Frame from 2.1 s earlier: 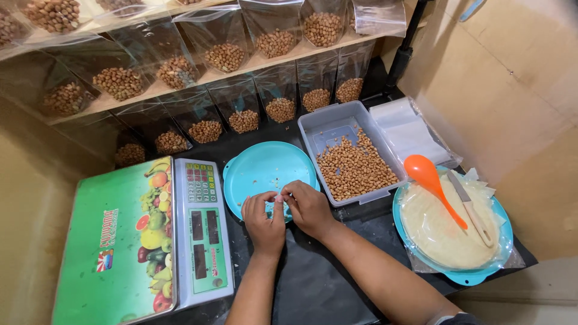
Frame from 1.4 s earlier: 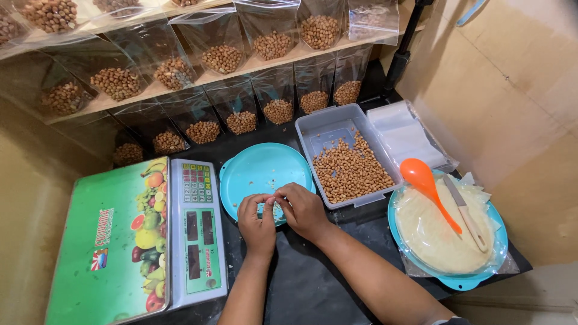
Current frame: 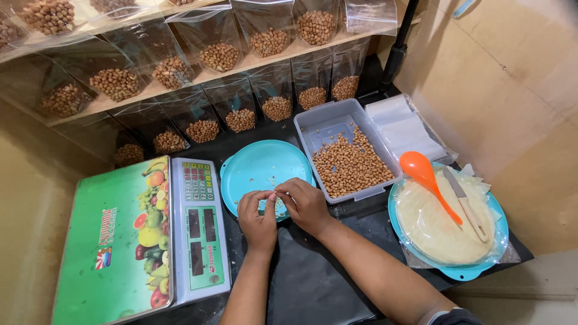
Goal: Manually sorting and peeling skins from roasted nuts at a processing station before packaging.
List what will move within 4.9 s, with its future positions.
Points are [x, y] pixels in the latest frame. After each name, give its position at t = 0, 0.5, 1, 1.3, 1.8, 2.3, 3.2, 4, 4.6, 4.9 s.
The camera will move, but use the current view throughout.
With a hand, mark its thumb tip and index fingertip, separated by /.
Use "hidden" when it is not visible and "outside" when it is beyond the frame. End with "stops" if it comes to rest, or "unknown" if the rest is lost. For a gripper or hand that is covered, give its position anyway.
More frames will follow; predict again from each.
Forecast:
right hand: [279, 193]/[280, 188] [274, 200]/[270, 193] [276, 203]/[273, 198] [275, 199]/[271, 194] [277, 194]/[277, 190] [277, 194]/[278, 193] [279, 194]/[280, 198] [277, 194]/[278, 193] stops

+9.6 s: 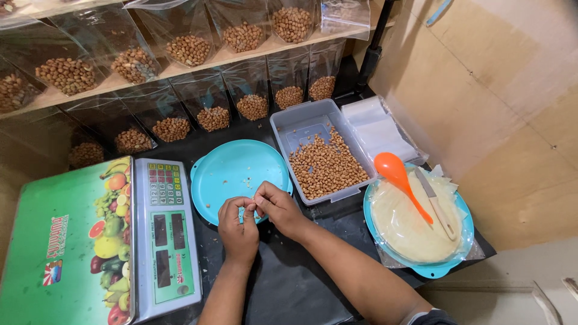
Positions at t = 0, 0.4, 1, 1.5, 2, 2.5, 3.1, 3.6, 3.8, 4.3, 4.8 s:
left hand: [252, 204]/[250, 204] [255, 203]/[250, 202] [250, 202]/[247, 202] [246, 202]/[244, 201] stops
right hand: [257, 198]/[259, 205] [258, 196]/[258, 202] [254, 197]/[253, 200] [257, 193]/[256, 197] [258, 192]/[257, 194] [261, 192]/[259, 190] [259, 195]/[261, 193] [260, 193]/[261, 195] [259, 194]/[262, 195] [254, 197]/[257, 193] [256, 198]/[258, 191]

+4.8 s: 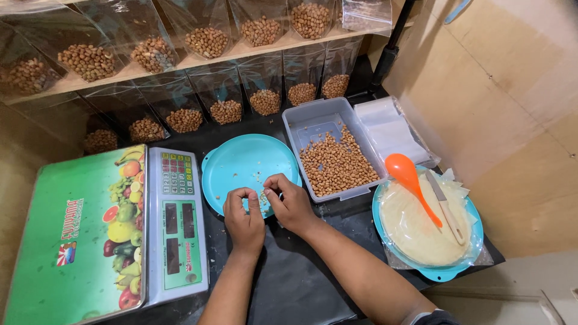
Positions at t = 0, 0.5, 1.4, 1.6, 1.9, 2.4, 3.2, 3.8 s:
left hand: [254, 193]/[251, 194] [257, 193]/[252, 192] [255, 197]/[255, 195] [254, 198]/[256, 196] [244, 194]/[246, 191] [238, 201]/[242, 187] [218, 200]/[213, 188] [234, 202]/[229, 187]
right hand: [267, 190]/[268, 184] [264, 190]/[267, 185] [264, 194]/[264, 190] [266, 195]/[265, 191] [270, 194]/[264, 190] [276, 192]/[258, 177] [262, 198]/[249, 182] [260, 209]/[252, 194]

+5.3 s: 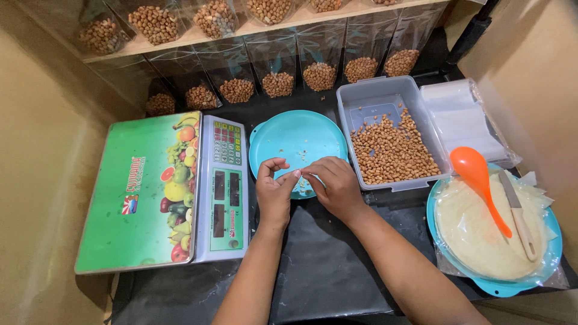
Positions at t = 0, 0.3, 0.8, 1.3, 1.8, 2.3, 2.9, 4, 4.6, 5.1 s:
left hand: [297, 173]/[283, 160] [298, 173]/[285, 160] [302, 175]/[290, 163] [302, 176]/[293, 163] [303, 176]/[294, 166] [305, 178]/[295, 166] [305, 178]/[293, 165] [306, 178]/[297, 170] [308, 179]/[301, 174] [309, 180]/[300, 167]

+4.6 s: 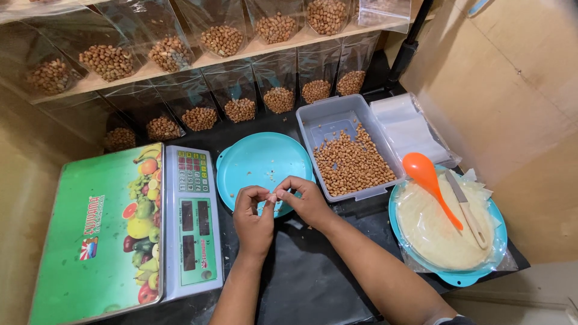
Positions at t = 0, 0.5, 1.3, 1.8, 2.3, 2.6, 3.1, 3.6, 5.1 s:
left hand: [274, 197]/[266, 193] [275, 197]/[265, 186] [269, 195]/[263, 183] [268, 194]/[262, 184] [268, 194]/[263, 186] [269, 195]/[261, 188] [270, 196]/[267, 188] [265, 195]/[262, 186] [260, 199]/[262, 193]

